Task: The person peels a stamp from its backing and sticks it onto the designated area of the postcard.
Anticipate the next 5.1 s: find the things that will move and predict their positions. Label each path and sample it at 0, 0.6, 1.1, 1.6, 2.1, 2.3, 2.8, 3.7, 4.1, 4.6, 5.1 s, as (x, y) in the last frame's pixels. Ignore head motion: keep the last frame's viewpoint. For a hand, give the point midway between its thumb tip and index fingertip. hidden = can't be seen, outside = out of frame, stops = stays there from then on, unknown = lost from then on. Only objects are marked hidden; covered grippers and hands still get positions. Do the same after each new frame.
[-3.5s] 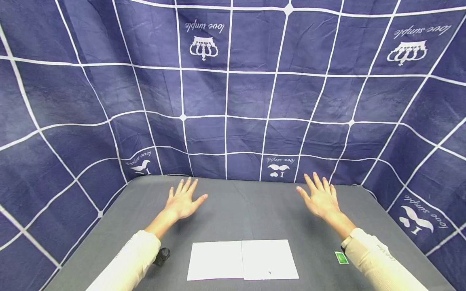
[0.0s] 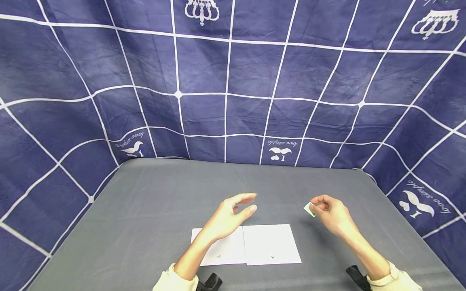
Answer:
green postage stamp: (310, 209) (272, 206) (256, 204) (251, 199) (251, 199) (254, 200) (254, 199) hidden hidden hidden hidden
left hand: (254, 204) (256, 211) (249, 207) (243, 203) (245, 204) stops
right hand: (311, 208) (270, 205) (253, 202) (244, 201) (245, 202) (246, 202) (247, 202) stops

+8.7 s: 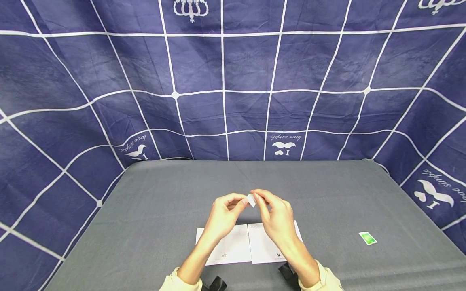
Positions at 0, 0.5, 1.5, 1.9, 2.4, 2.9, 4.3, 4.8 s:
right hand: (251, 197) (251, 197) (252, 197) (252, 196) (253, 196) (254, 195) (258, 192) (259, 191)

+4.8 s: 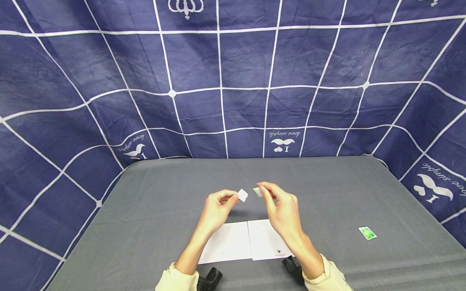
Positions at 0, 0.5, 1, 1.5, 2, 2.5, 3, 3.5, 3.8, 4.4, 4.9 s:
green postage stamp: (258, 192) (259, 192) (258, 192) (258, 192) (257, 193) (256, 193) (256, 193) (257, 191) (257, 190) (247, 193) (245, 192)
white stamp backing paper: (242, 195) (224, 190) (200, 186) (181, 187) (170, 194) (162, 199) stops
left hand: (236, 199) (217, 194) (192, 190) (173, 192) (160, 198) (154, 204) (147, 206) (157, 179) (208, 182) (247, 199) (243, 197)
right hand: (258, 189) (258, 189) (258, 189) (257, 189) (257, 189) (256, 190) (256, 190) (256, 189) (258, 188) (248, 194) (244, 198)

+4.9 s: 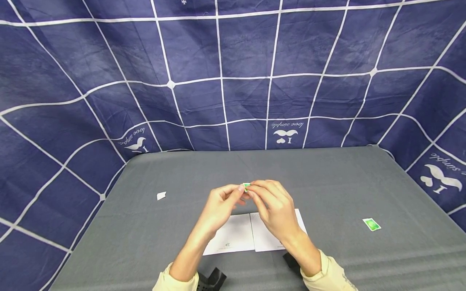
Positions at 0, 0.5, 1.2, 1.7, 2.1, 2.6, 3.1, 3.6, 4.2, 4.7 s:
green postage stamp: (246, 187) (248, 188) (250, 196) (251, 198) (249, 199) (250, 199) (251, 198) (250, 198) (246, 202) (246, 216)
left hand: (244, 191) (243, 193) (244, 199) (245, 197) (244, 196) (241, 191) (216, 214) (208, 240) stops
right hand: (245, 192) (247, 192) (249, 197) (248, 196) (248, 198) (249, 198) (250, 199) (250, 198) (248, 204) (245, 217)

